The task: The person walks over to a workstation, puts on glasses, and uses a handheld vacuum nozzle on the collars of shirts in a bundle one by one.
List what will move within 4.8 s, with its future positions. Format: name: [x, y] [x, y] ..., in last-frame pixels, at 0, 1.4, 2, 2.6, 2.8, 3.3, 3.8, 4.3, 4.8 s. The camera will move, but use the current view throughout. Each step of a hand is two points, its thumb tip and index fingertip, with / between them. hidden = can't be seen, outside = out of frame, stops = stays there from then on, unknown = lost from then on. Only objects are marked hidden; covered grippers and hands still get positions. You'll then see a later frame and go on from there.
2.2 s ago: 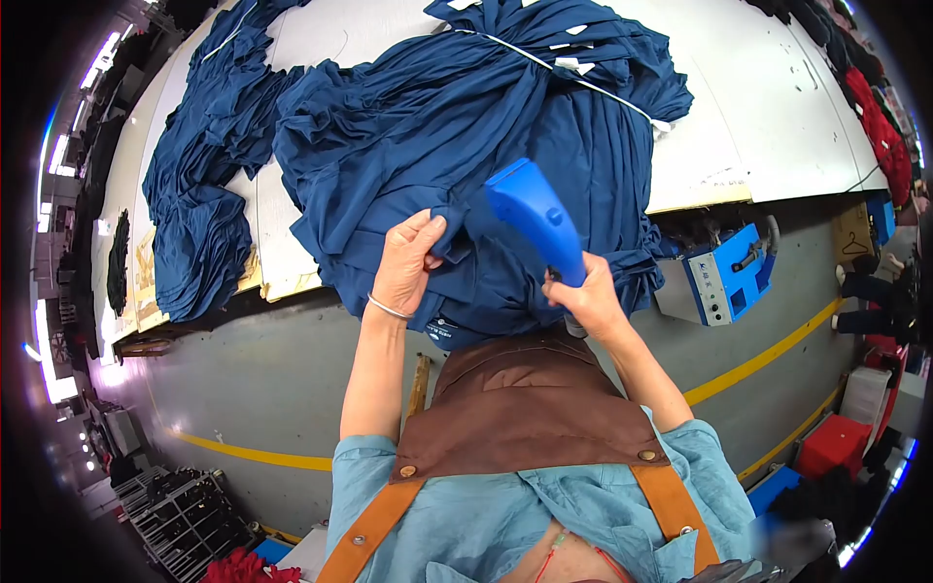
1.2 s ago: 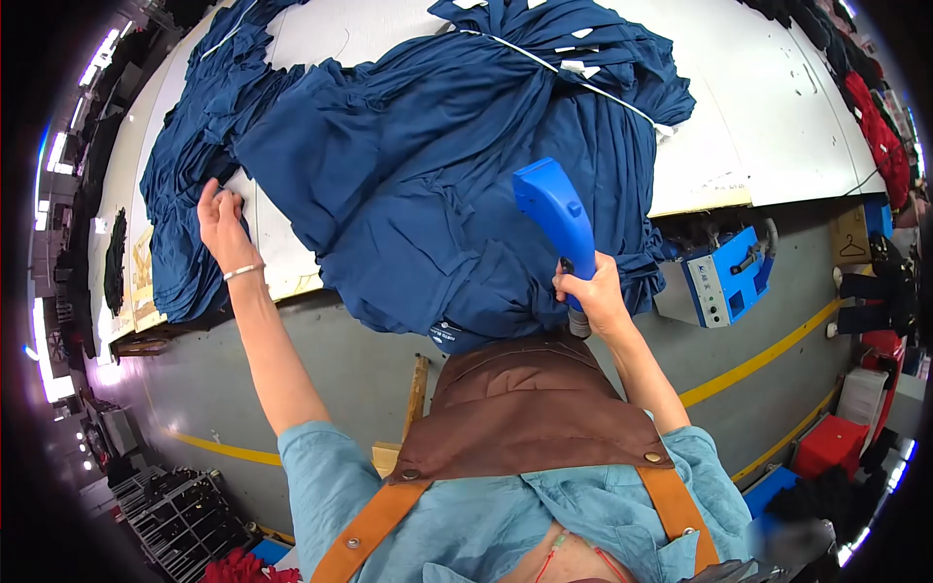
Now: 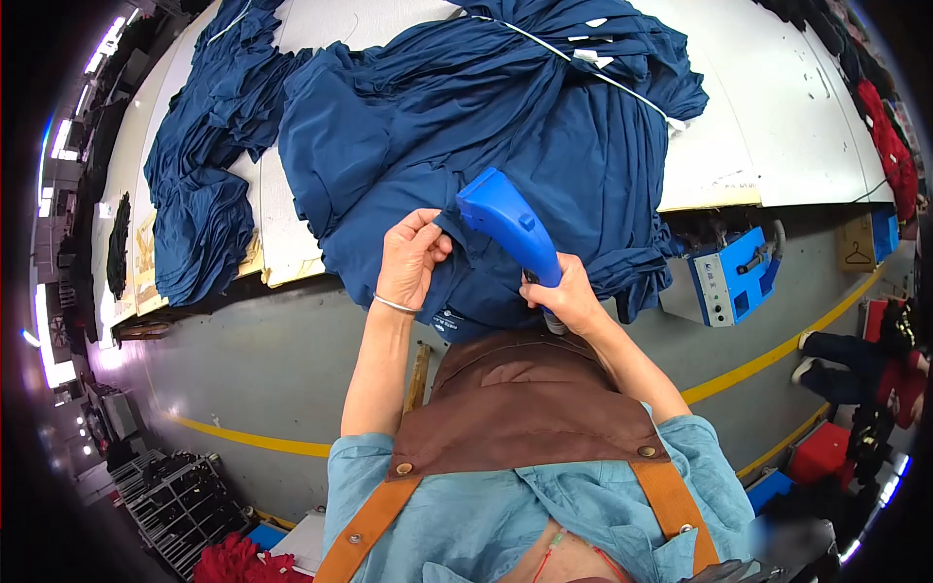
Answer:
blue handheld vacuum nozzle: [513, 226] [511, 224] [554, 212] [523, 216] [548, 203] [508, 202] [533, 198] [495, 211] [498, 219]
left hand: [443, 226]/[446, 218] [374, 200]/[374, 182] [450, 235]/[446, 220] [454, 238]/[447, 228] [435, 221]/[433, 208] [424, 212]/[423, 198] [417, 217]/[421, 211] [437, 225]/[437, 183] [438, 236]/[432, 182]
right hand: [526, 292]/[528, 285] [534, 280]/[536, 275] [551, 270]/[554, 263] [537, 274]/[538, 267] [551, 267]/[553, 260] [520, 272]/[520, 263] [535, 271]/[536, 261] [516, 274]/[517, 268] [512, 281]/[514, 274]

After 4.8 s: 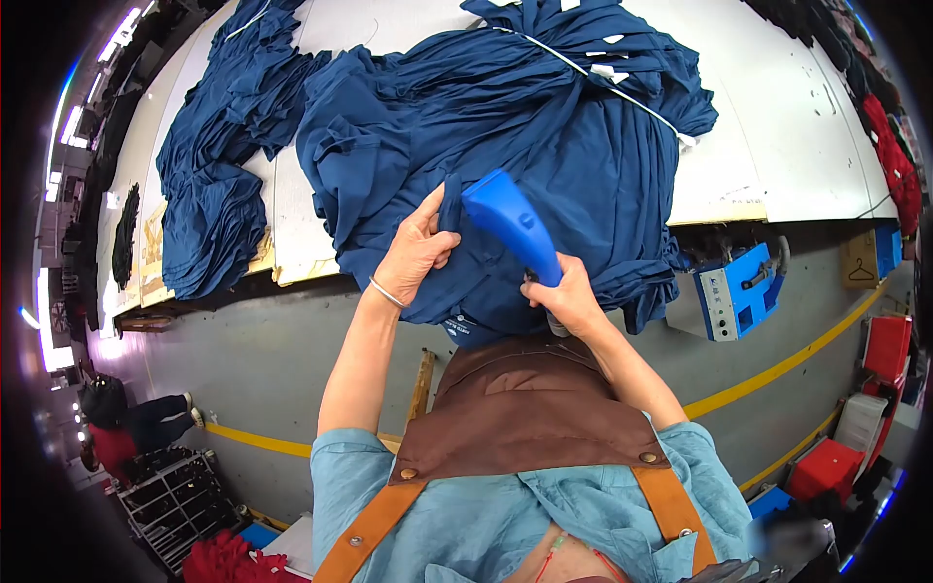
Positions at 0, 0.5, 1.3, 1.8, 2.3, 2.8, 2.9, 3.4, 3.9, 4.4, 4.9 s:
blue handheld vacuum nozzle: [516, 226] [526, 241] [528, 262] [553, 233] [514, 245] [515, 249] [511, 250] [542, 254] [522, 276] [563, 240] [529, 251]
left hand: [457, 240]/[453, 187] [370, 216]/[366, 176] [456, 280]/[455, 271] [446, 256]/[445, 260] [463, 268]/[471, 229] [462, 271]/[468, 225] [459, 273]/[465, 227] [416, 309]/[420, 290] [450, 296]/[450, 284] [449, 296]/[453, 277] [429, 276]/[413, 305]
right hand: [528, 287]/[530, 280] [542, 296]/[543, 290] [539, 323]/[539, 318] [557, 296]/[557, 291] [535, 304]/[537, 300] [534, 307]/[536, 303] [536, 308]/[538, 304] [556, 312]/[556, 305] [544, 334]/[545, 326] [566, 302]/[564, 294] [537, 314]/[535, 304]

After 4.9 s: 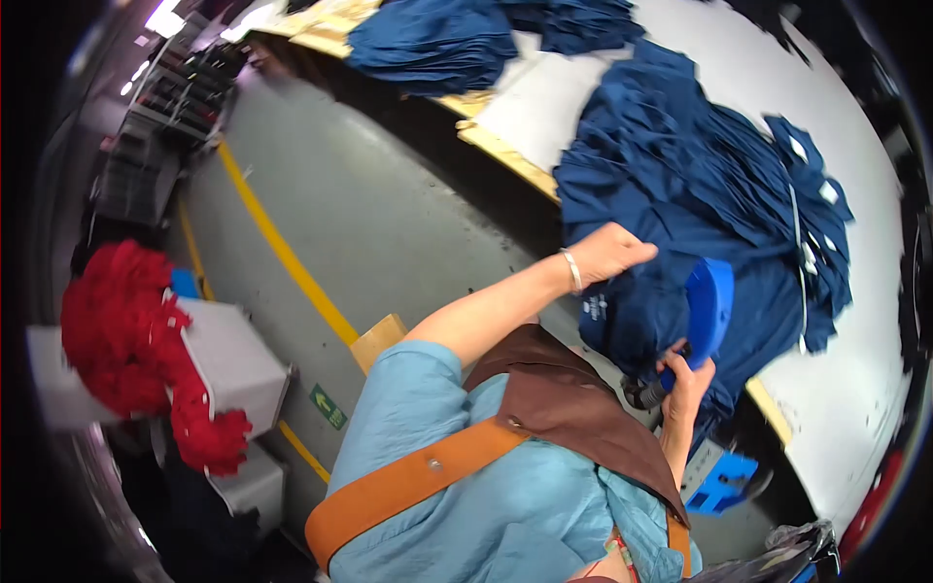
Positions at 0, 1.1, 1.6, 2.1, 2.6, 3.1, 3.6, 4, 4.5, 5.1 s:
blue handheld vacuum nozzle: [707, 312] [688, 311] [697, 323] [692, 303] [683, 295] [685, 299] [686, 297] [675, 304] [723, 340] [762, 359]
left hand: [646, 260]/[618, 265] [609, 228]/[630, 199] [645, 277]/[657, 264] [663, 261]/[670, 258] [662, 245]/[666, 249] [658, 263]/[671, 260] [653, 274]/[678, 251] [621, 205]/[644, 208] [690, 266]/[715, 258] [739, 175]/[758, 156]
right hand: [671, 354]/[674, 347] [665, 360]/[669, 357] [667, 362]/[671, 357] [668, 348]/[670, 346] [665, 344]/[668, 342] [666, 347]/[670, 344] [658, 347]/[660, 346] [654, 353]/[656, 350] [685, 370]/[688, 367] [733, 379]/[735, 375]

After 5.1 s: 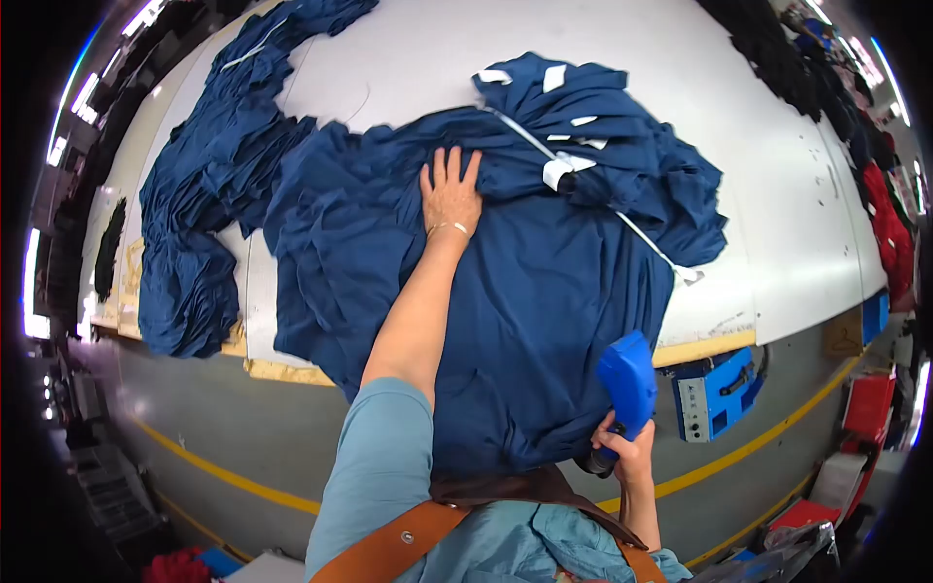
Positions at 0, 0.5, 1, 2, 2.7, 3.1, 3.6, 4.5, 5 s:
blue handheld vacuum nozzle: [630, 383] [654, 358] [668, 393] [660, 325] [709, 266] [804, 321] [781, 305] [559, 212] [612, 249]
tied bundle of navy shirts: [499, 262] [507, 247] [498, 232] [489, 196] [518, 186] [603, 198] [763, 157] stops
stack of navy garments with drawstrings: [201, 204] [201, 204] [201, 204] [201, 204] [201, 204] [201, 204] [201, 204] [220, 215] [274, 211]
left hand: [475, 191]/[477, 151] [472, 148]/[481, 115] [482, 114]/[479, 93] [420, 265]/[419, 235] [336, 183]/[353, 186] [568, 161]/[574, 169] [695, 205]/[687, 191] [276, 145]/[273, 150] [378, 184]/[370, 187]
right hand: [602, 437]/[603, 429] [627, 410]/[629, 396] [630, 430]/[634, 420] [634, 380]/[634, 373] [693, 312]/[691, 303] [777, 350]/[781, 339] [757, 346]/[756, 336] [553, 270]/[553, 264] [602, 305]/[603, 296]

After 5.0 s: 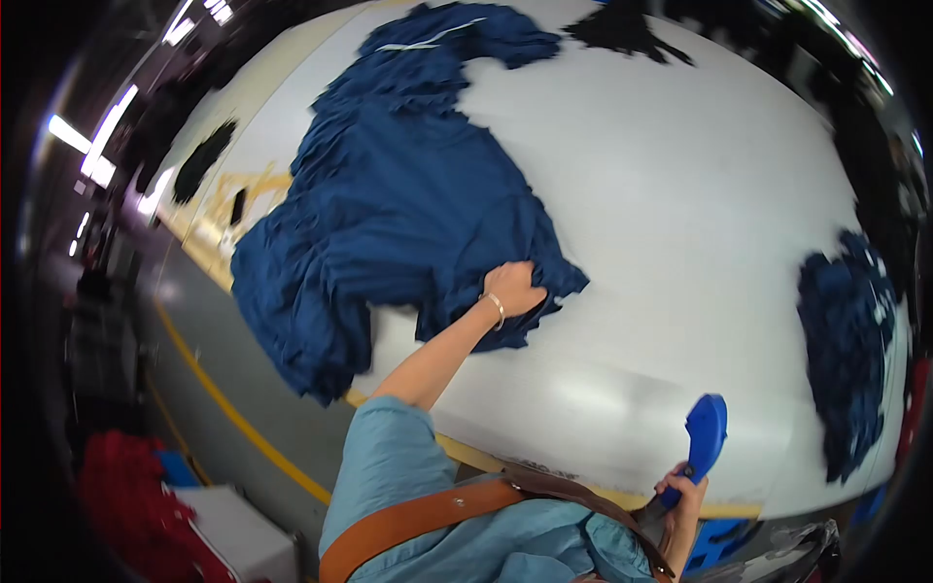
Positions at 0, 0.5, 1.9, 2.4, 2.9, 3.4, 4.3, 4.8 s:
blue handheld vacuum nozzle: [704, 437] [737, 542] [714, 542] [710, 555] [732, 492] [735, 486] [744, 482] [753, 468]
stack of navy garments with drawstrings: [401, 233] [596, 351] [644, 341] [631, 360] [625, 355] stops
left hand: [536, 287]/[524, 282] [698, 486]/[697, 473] [669, 431]/[665, 420] [620, 453]/[615, 444] [729, 456]/[739, 451] [732, 464]/[736, 454] [731, 446]/[736, 440] [735, 426]/[741, 417]
right hand: [675, 478]/[679, 470] [700, 566]/[704, 558] [674, 566]/[678, 558] [671, 571]/[674, 566] [701, 523]/[704, 516] [710, 519]/[711, 514] [710, 517]/[711, 512] [719, 500]/[720, 496]

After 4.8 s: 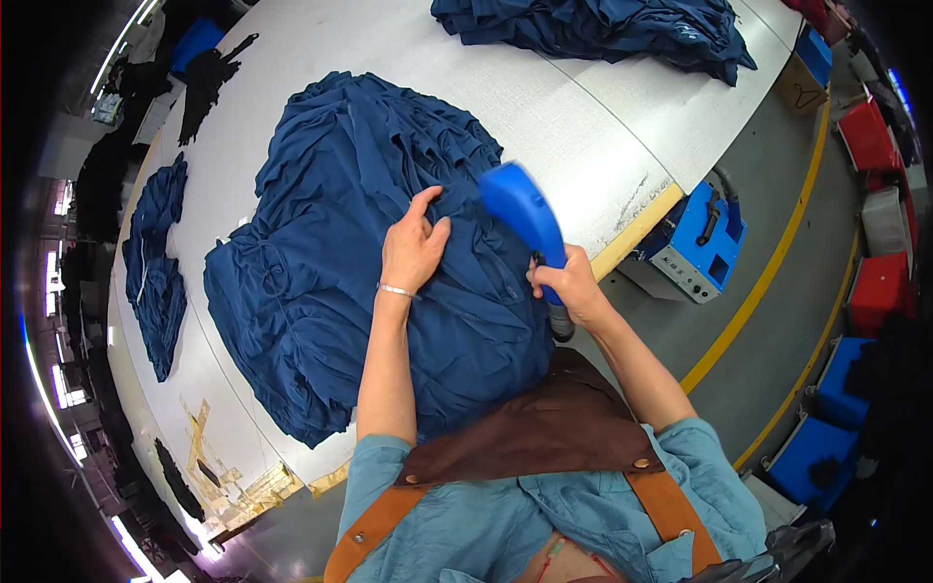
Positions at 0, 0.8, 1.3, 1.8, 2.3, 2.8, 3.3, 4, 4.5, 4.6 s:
blue handheld vacuum nozzle: [526, 213] [562, 245] [500, 258] [545, 268] [556, 239] [576, 244] [566, 259] [567, 266] [548, 281] [565, 260]
left hand: [437, 224]/[435, 211] [391, 267]/[382, 261] [446, 251]/[444, 240] [477, 253]/[479, 231] [465, 234]/[463, 221] [445, 252]/[440, 245] [497, 262]/[496, 244] [514, 243]/[502, 252] [501, 225]/[491, 261] [496, 242]/[476, 274]
right hand: [531, 279]/[530, 274] [555, 314]/[555, 307] [529, 310]/[533, 306] [562, 320]/[564, 315] [563, 288]/[564, 284] [574, 300]/[575, 295] [566, 324]/[567, 320] [574, 317]/[577, 313] [567, 328]/[570, 325] [564, 323]/[565, 319]

